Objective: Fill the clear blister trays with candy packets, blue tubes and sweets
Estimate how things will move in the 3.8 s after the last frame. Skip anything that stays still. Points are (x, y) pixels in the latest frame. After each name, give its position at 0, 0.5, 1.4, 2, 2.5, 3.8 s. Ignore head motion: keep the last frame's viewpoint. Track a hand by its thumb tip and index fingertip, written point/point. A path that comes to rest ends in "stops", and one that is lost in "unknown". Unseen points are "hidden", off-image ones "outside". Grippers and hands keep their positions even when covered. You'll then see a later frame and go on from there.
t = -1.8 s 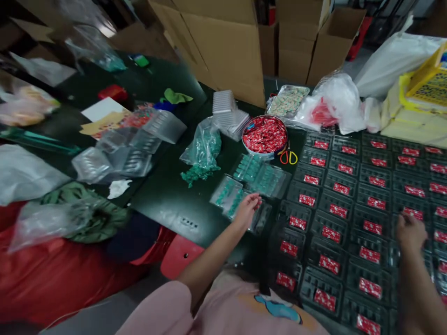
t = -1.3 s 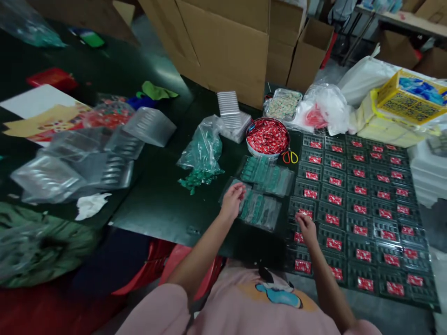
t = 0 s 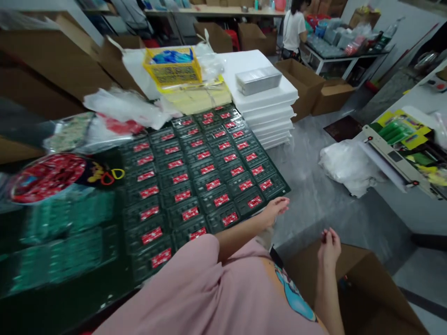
left hand: (289, 201)/(289, 201) (303, 154)/(302, 157) (267, 133)/(266, 137) (223, 116)/(222, 121) (160, 48)/(157, 55) (154, 54)/(144, 56)
right hand: (330, 233)/(330, 230) (351, 192)/(352, 194) (276, 110)/(274, 113) (207, 53)/(203, 51) (172, 66)/(167, 61) (159, 59)/(147, 44)

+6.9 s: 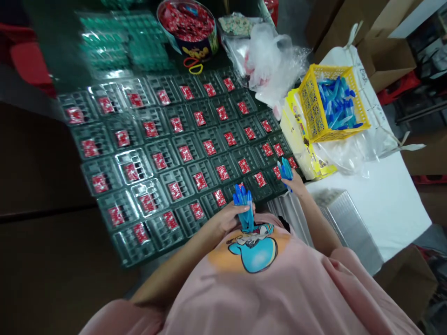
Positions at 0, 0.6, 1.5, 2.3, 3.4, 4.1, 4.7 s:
bunch of blue tubes: (244, 207) (238, 197) (235, 196) (223, 201) hidden (196, 237) (167, 255)
small bunch of blue tubes: (285, 169) (289, 167) (282, 176) (273, 179) (250, 188) (237, 192) (215, 201)
left hand: (250, 209)/(251, 207) (243, 193)/(242, 191) (239, 191)/(237, 190) (226, 196)/(227, 195) unknown
right hand: (282, 179)/(286, 168) (288, 174)/(293, 166) (279, 182)/(282, 176) (272, 185)/(275, 181) (249, 194)/(250, 193) (238, 197)/(237, 194) (218, 208)/(217, 205)

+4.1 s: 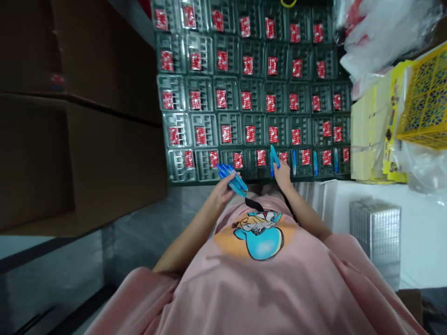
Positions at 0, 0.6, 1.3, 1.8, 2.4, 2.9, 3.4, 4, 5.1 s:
bunch of blue tubes: (233, 180) (205, 184) (173, 189) (177, 188) (182, 186) (188, 184) (185, 187) (176, 191) (176, 164)
small bunch of blue tubes: (275, 157) (253, 156) (255, 160) hidden hidden hidden hidden hidden hidden
small bunch of blue tubes: hidden hidden hidden hidden hidden hidden (205, 165) (212, 165) (223, 166)
right hand: (275, 163)/(274, 160) (254, 164)/(253, 162) (254, 167)/(257, 162) (231, 171)/(238, 165) (191, 179)/(199, 166) (188, 189)/(191, 174) (201, 173)/(206, 165) (210, 172)/(216, 164) unknown

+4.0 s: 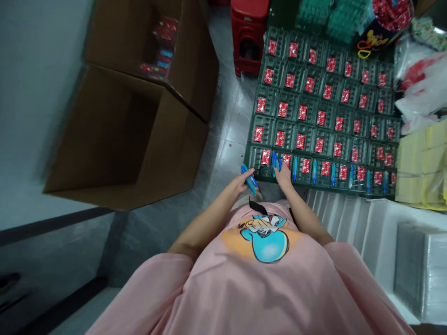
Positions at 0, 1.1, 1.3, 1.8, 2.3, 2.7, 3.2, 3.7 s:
bunch of blue tubes: (249, 180) (254, 156) (248, 157) (257, 141) (267, 125) (269, 127) (284, 129) hidden
small bunch of blue tubes: (277, 163) (292, 165) (295, 165) (301, 177) (318, 171) (330, 165) (328, 160) (310, 139)
left hand: (255, 170)/(253, 170) (259, 160)/(255, 150) (255, 160)/(251, 151) (259, 131)/(257, 133) (269, 131)/(266, 128) (272, 133)/(271, 124) (286, 134)/(283, 127) (293, 137)/(294, 130)

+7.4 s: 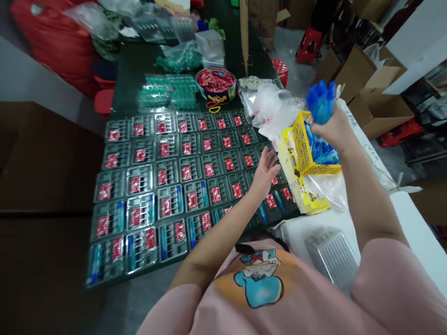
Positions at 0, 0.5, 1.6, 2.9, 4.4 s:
bunch of blue tubes: (321, 103) (240, 230) (205, 220) (210, 212) (224, 213)
left hand: (279, 164)/(270, 146) (248, 227)/(249, 225) (212, 213)/(211, 212) (218, 208)/(218, 208) (230, 209)/(230, 208)
right hand: (307, 127)/(316, 102) (238, 250)/(239, 222) (227, 205)/(228, 197) (252, 189)/(252, 185) (248, 193)/(244, 189)

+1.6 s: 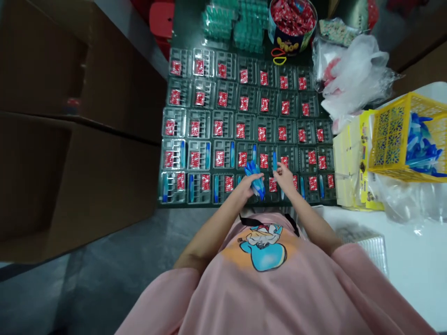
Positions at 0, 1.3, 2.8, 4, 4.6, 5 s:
bunch of blue tubes: (255, 180) (258, 173) (270, 179) (273, 180) (271, 179) (270, 176)
left hand: (263, 176)/(261, 174) (266, 172)/(265, 172) (277, 177)/(275, 176) (280, 176)/(276, 174) (277, 173)/(274, 172) unknown
right hand: (274, 172)/(275, 164) (295, 164)/(296, 159) (291, 166)/(288, 161) (297, 163)/(296, 158) (294, 173)/(292, 166) (297, 172)/(294, 167)

